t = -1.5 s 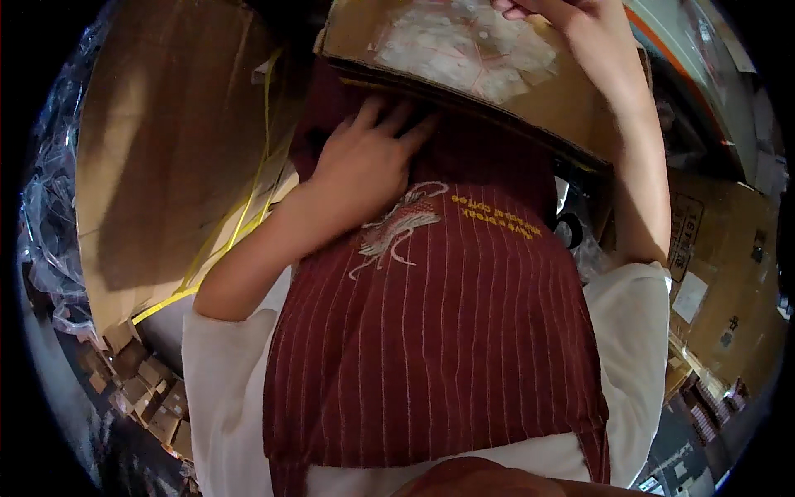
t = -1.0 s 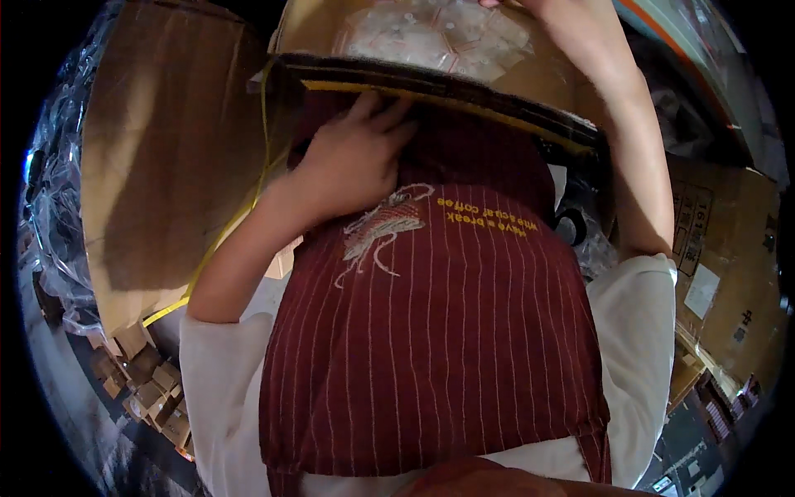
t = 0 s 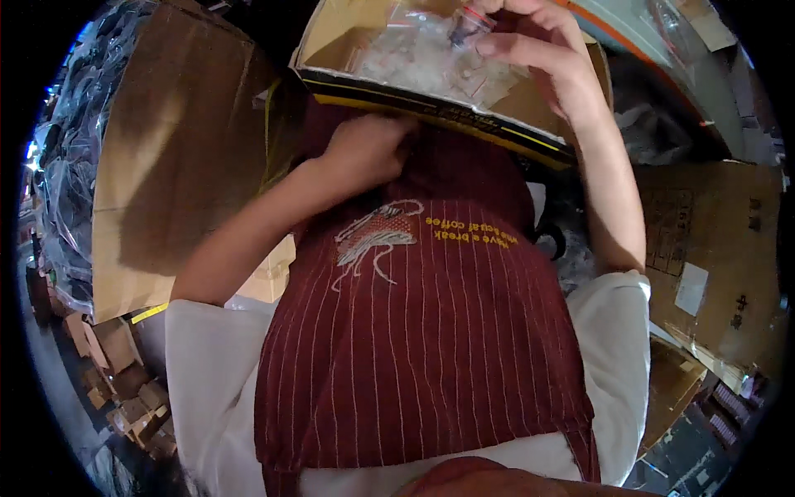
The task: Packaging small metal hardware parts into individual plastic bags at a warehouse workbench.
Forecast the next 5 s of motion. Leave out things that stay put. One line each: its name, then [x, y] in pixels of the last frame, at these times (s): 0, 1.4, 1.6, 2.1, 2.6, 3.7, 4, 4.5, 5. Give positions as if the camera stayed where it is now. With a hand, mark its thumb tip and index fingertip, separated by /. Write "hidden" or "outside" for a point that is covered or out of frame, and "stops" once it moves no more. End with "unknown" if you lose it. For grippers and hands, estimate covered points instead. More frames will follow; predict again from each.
small clear zip bag: [470, 27] [451, 65] [451, 55] [443, 60] [442, 37] [468, 5] outside hidden hidden
left hand: [399, 148]/[407, 137] [428, 54]/[429, 25] [426, 50]/[438, 18] [422, 73]/[419, 61] [406, 26]/[410, 15] outside outside [477, 160]/[481, 135] [476, 70]/[473, 83]
right hand: [485, 46]/[477, 27] [488, 67]/[469, 43] [483, 64]/[469, 36] [469, 57]/[460, 34] [477, 41]/[475, 20] outside outside unknown

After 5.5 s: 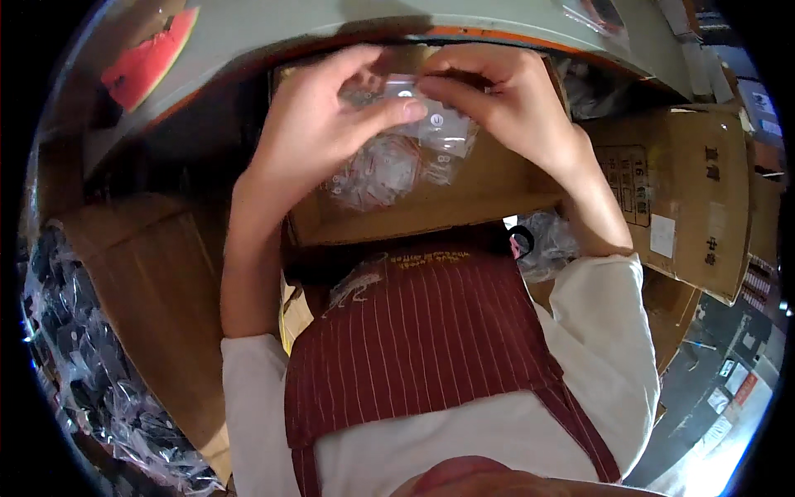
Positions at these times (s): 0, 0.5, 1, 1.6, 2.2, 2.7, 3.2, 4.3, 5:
small clear zip bag: [407, 102] [393, 85] [379, 96] [410, 79] [409, 76] [377, 62] [380, 57] [382, 60] [400, 44]
pinch of small black screws: hidden hidden hidden hidden hidden outside outside [384, 57] [408, 57]
left hand: [407, 102]/[398, 75] [382, 56]/[382, 47] [387, 61]/[355, 87] [386, 89]/[392, 74] [392, 84]/[375, 84] [392, 64]/[360, 73] [384, 73]/[368, 63] [386, 77]/[370, 63] [359, 63]/[380, 48]
right hand: [429, 89]/[429, 78] [413, 59]/[409, 47] outside outside outside outside outside [415, 45]/[392, 35] [428, 12]/[416, 5]

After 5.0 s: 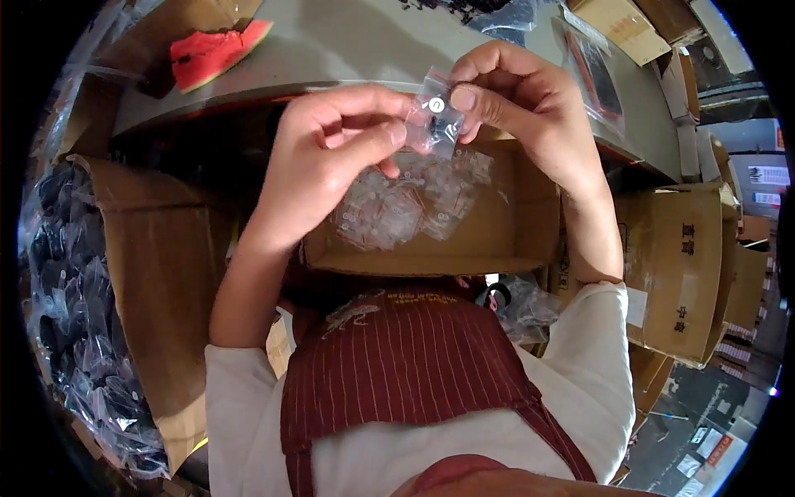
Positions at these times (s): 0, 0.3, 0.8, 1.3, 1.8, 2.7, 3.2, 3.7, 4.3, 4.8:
small clear zip bag: [435, 114] [430, 128] [398, 123] hidden hidden hidden hidden hidden hidden hidden
small clear zip bag: hidden hidden hidden hidden [424, 162] [436, 171] [441, 181] [441, 168] [449, 189] [434, 134]
pinch of small black screws: [439, 127] [434, 138] [397, 136] hidden hidden hidden hidden hidden hidden hidden
left hand: [401, 123]/[418, 113] [424, 80]/[425, 88] [381, 84]/[381, 89] [395, 181]/[388, 162] [399, 159]/[395, 165] [422, 174]/[417, 164] [428, 174]/[423, 168] [432, 157]/[426, 150] [444, 184]/[433, 193] [434, 158]/[433, 115]
right hand: [462, 93]/[454, 85] [456, 112]/[450, 89] [403, 90]/[407, 107] unknown

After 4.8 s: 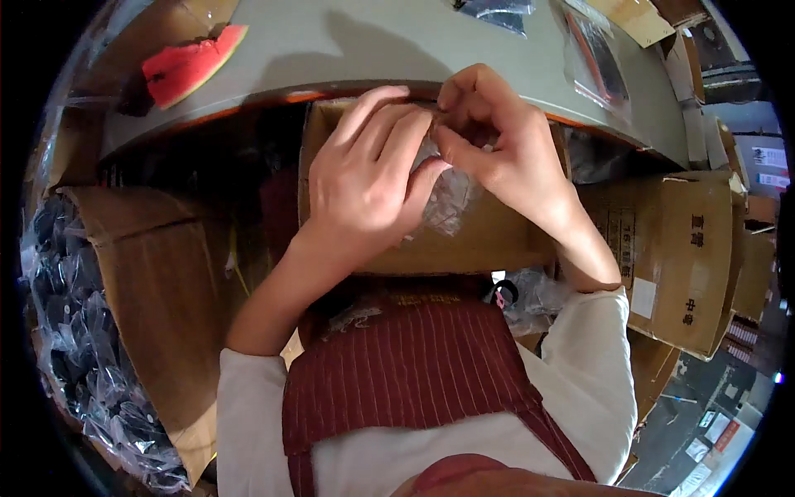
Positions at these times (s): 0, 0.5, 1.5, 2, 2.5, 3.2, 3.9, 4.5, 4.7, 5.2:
small clear zip bag: [432, 134] [415, 138] [428, 143] [425, 143] [436, 126] [432, 123] [420, 122] [418, 120] [416, 121] [437, 129]
pinch of small black screws: hidden hidden [444, 23] [454, 41] [448, 114] hidden hidden hidden hidden [430, 135]
small black screw: hidden hidden hidden hidden hidden hidden [443, 31] [421, 105] hidden hidden
left hand: [434, 160]/[430, 115] [424, 149]/[409, 129] [428, 161]/[417, 133] [428, 152]/[417, 126] [449, 152]/[430, 118] [445, 143]/[429, 116] [430, 140]/[416, 113] [432, 142]/[414, 107] [430, 135]/[410, 104] [403, 155]/[422, 118]
right hand: [443, 137]/[449, 105] [443, 6]/outside [462, 25]/[440, 8] [463, 39]/[457, 29] [462, 109]/[446, 101] [442, 20]/[434, 5] [461, 46]/[456, 31] [436, 97]/[427, 87] [439, 130]/[430, 115] [474, 110]/[460, 102]

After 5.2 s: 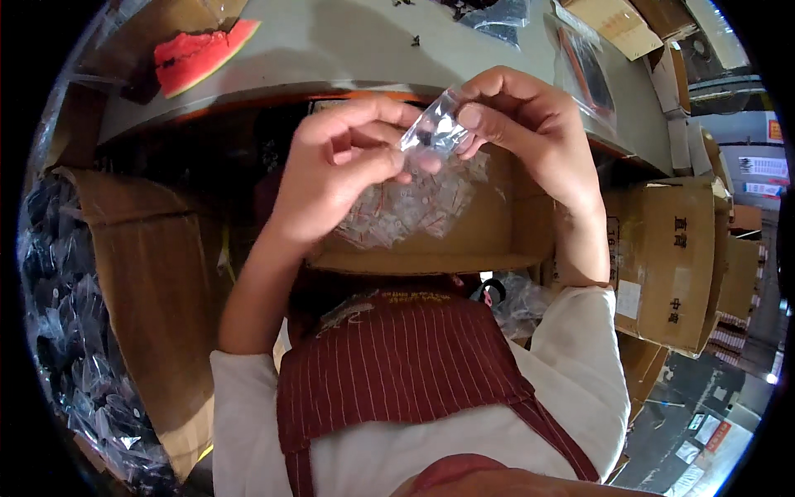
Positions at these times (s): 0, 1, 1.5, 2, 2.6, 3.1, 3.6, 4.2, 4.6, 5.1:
small clear zip bag: [435, 130] [377, 118] hidden hidden hidden hidden hidden hidden hidden hidden
small clear zip bag: hidden hidden hidden [418, 174] [412, 179] [428, 187] [434, 199] [443, 152] [414, 145] [412, 132]
pinch of small black screws: [429, 137] [365, 130] hidden hidden hidden hidden hidden hidden hidden hidden
left hand: [402, 155]/[420, 120] [366, 71]/[376, 87] [393, 203]/[393, 186] [402, 165]/[398, 165] [412, 184]/[410, 173] [417, 177]/[417, 161] [434, 189]/[424, 199] [432, 170]/[438, 126] [423, 152]/[406, 126] [421, 143]/[404, 120]
right hand: [471, 114]/[457, 107] [388, 84]/[400, 113] outside [435, 177]/[421, 150] [421, 181]/[426, 151] [437, 201]/[442, 201] [442, 209]/[448, 209] [450, 159]/[456, 124] [437, 15]/[435, 2] [441, 22]/[441, 16]

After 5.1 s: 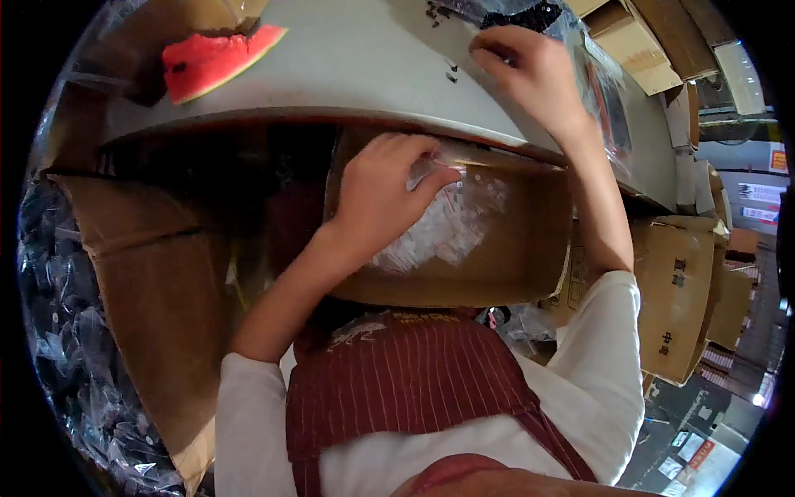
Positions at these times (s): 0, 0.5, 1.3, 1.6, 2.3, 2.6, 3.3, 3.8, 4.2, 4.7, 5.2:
small clear zip bag: [441, 164] [451, 160] [445, 169] [461, 179] [464, 208] [440, 146] hidden hidden hidden hidden hidden
small clear zip bag: hidden hidden hidden hidden hidden hidden hidden [439, 193] [448, 205] [466, 232] [473, 241]
pinch of small black screws: [473, 50] [475, 87] [465, 160] [460, 191] [456, 212] [434, 164] hidden hidden hidden hidden hidden
left hand: [450, 176]/[434, 150] [461, 177]/[449, 147] [457, 182]/[444, 149] [453, 174]/[452, 171] [462, 178]/[453, 189] [422, 124]/[424, 149] [420, 199]/[418, 194] [438, 193]/[442, 165] [444, 198]/[437, 197] [464, 214]/[450, 206] [471, 242]/[459, 246]
right hand: [482, 50]/[482, 42] [487, 93]/[481, 76] [466, 182]/[460, 166] [481, 183]/[476, 173] [480, 179]/[470, 178] [455, 102]/[463, 132] [400, 19]/outside [463, 214]/[468, 193] [465, 218]/[461, 198] [461, 242]/[473, 238] [475, 250]/[484, 251]

